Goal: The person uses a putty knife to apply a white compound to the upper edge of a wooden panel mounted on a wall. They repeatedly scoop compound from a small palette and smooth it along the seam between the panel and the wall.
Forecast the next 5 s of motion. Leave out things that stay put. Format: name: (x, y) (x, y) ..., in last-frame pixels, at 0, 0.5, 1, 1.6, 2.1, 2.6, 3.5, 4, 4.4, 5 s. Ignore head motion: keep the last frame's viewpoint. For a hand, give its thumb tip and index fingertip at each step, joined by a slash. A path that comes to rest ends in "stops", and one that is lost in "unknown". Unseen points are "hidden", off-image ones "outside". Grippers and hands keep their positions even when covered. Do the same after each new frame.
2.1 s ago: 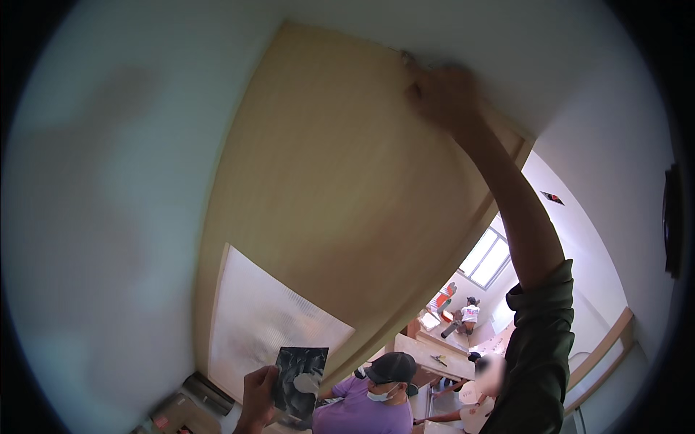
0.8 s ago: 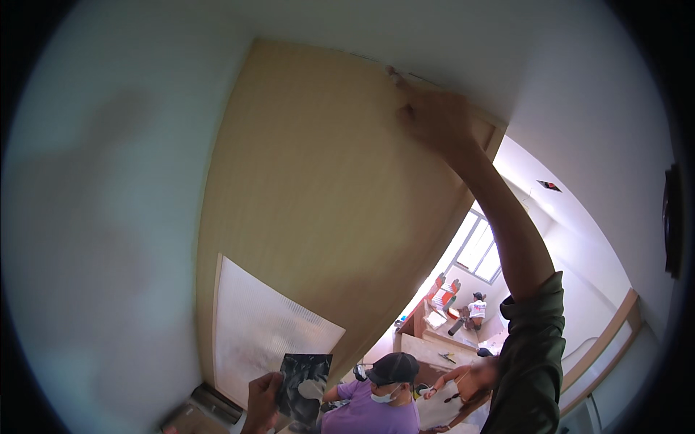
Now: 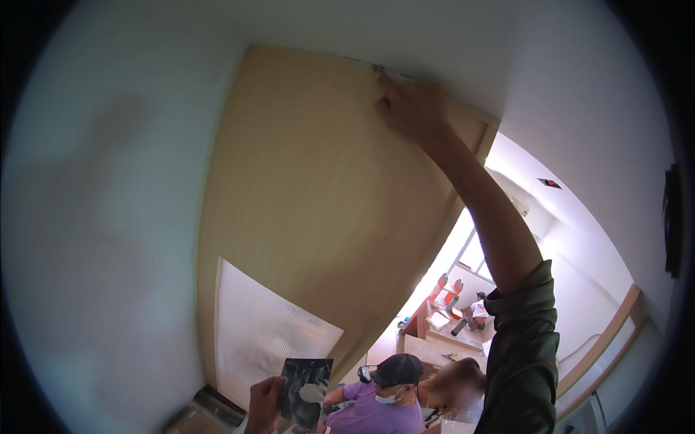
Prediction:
left hand: (277, 377)/(286, 384) (276, 379)/(287, 386) (275, 380)/(284, 387) (273, 382)/(284, 387) (278, 379)/(287, 385) (276, 379)/(286, 383) (277, 379)/(287, 383) (273, 377)/(280, 386) (274, 375)/(281, 383) (286, 360)/(294, 370)
right hand: (388, 99)/(378, 70) (432, 122)/(424, 93) (438, 123)/(433, 96) (399, 111)/(388, 83) (407, 113)/(395, 87) (395, 117)/(380, 88) (394, 108)/(382, 80) (371, 105)/(369, 79) (437, 135)/(440, 106) (354, 391)/(338, 366)

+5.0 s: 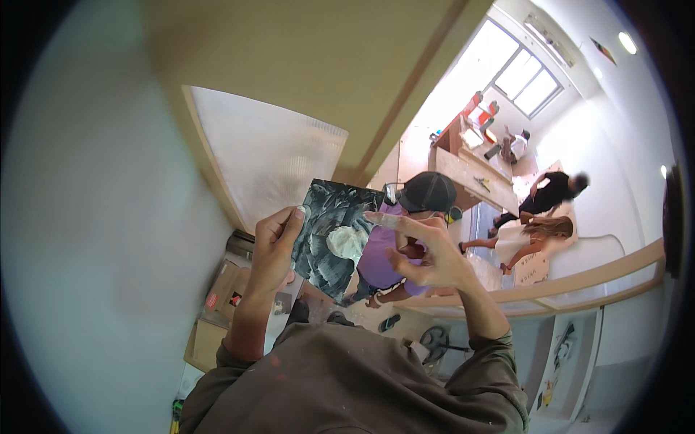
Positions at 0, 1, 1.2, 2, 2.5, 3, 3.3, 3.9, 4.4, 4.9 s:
dark square palette with white putty: (335, 237) (329, 234) (333, 233) (334, 238) (330, 237) (319, 234) (326, 230) (326, 236) (337, 235) (318, 245)
left hand: (301, 210)/(315, 221) (299, 221)/(307, 232) (305, 219)/(311, 230) (301, 225)/(316, 227) (299, 226)/(313, 226) (289, 224)/(301, 235) (292, 219)/(306, 220) (296, 220)/(302, 239) (300, 221)/(314, 224) (282, 236)/(295, 249)
right hand: (394, 253)/(372, 218) (388, 254)/(366, 239) (419, 242)/(386, 191) unknown

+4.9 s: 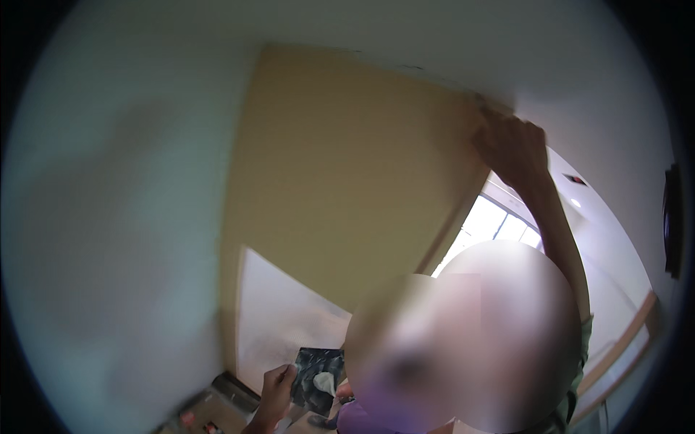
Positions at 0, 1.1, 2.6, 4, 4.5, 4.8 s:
dark square palette with white putty: (317, 380) (342, 370) (339, 374) (341, 366) stops
left hand: (295, 367)/(301, 378) (304, 374)/(313, 380) (314, 362)/(322, 369) (321, 350)/(330, 354) (319, 353)/(328, 358) (317, 354)/(326, 358)
right hand: (486, 131)/(480, 101) (426, 305)/(417, 284) (388, 390)/(369, 380) (407, 81)/(400, 52) (409, 82)/(411, 74) (413, 81)/(414, 57)

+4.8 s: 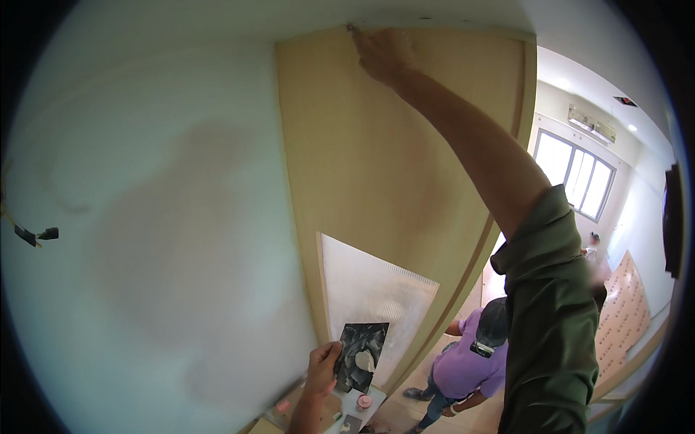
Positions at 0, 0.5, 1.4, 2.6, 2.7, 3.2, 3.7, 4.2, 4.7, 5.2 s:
right hand: (366, 54)/(357, 29) (362, 51)/(362, 36) (405, 64)/(387, 37) (426, 56)/(404, 37) (433, 57)/(413, 35) (416, 56)/(391, 36) (423, 49)/(381, 31) (452, 63)/(429, 37) (455, 74)/(431, 45) (419, 73)/(412, 51)

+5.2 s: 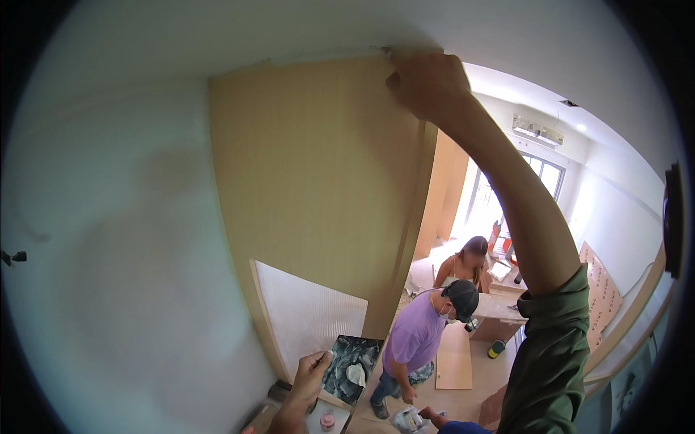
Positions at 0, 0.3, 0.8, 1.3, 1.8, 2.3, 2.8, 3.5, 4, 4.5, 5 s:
dark square palette with white putty: (351, 368) (352, 370) (339, 370) (329, 369) (321, 376) (320, 388) (335, 390) (334, 391) (317, 390) (297, 374) (297, 373)
left hand: (329, 354)/(338, 358) (331, 355)/(340, 361) (321, 353)/(326, 365) (313, 352)/(320, 362) (306, 359)/(312, 369) (305, 370)/(310, 379) (320, 370)/(325, 377) (317, 374)/(324, 381) (298, 377)/(303, 386) (285, 358)/(289, 367) (277, 360)/(284, 365)
right hand: (397, 76)/(390, 56) (422, 140)/(413, 102) (409, 358)/(413, 340) (367, 408)/(374, 386) (372, 413)/(377, 396) (363, 404)/(364, 384) (361, 409)/(352, 384) (355, 413)/(347, 398) (352, 409)/(343, 392) (343, 377)/(342, 363) (327, 322)/(329, 303)

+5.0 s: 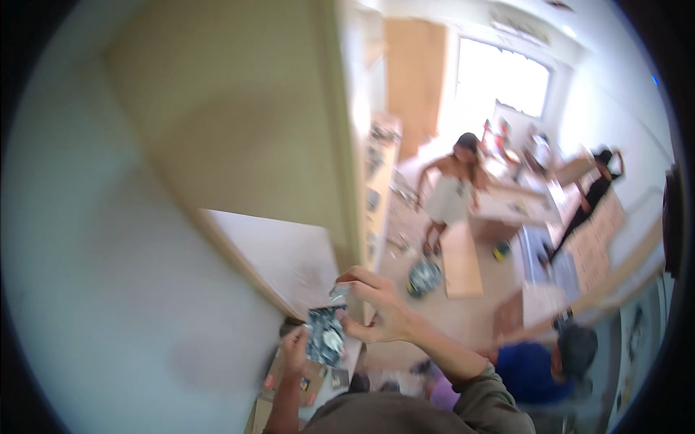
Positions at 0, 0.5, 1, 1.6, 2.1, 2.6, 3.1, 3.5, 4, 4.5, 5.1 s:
dark square palette with white putty: (327, 335) (319, 337) (316, 338) (314, 338) (323, 322) (331, 321) (350, 315) (356, 315) (354, 318) (337, 329) (323, 341)
left hand: (304, 329)/(312, 331) (298, 338)/(307, 341) (294, 339)/(303, 341) (295, 340)/(305, 342) (301, 324)/(310, 324) (308, 324)/(312, 322) (328, 316)/(335, 319) (333, 316)/(340, 317) (330, 318)/(338, 319) (316, 329)/(324, 331) (303, 345)/(311, 342)
right hand: (344, 315)/(342, 295) (180, 42)/(143, 33) outside outside outside outside outside outside outside (315, 25)/outside (276, 0)/outside

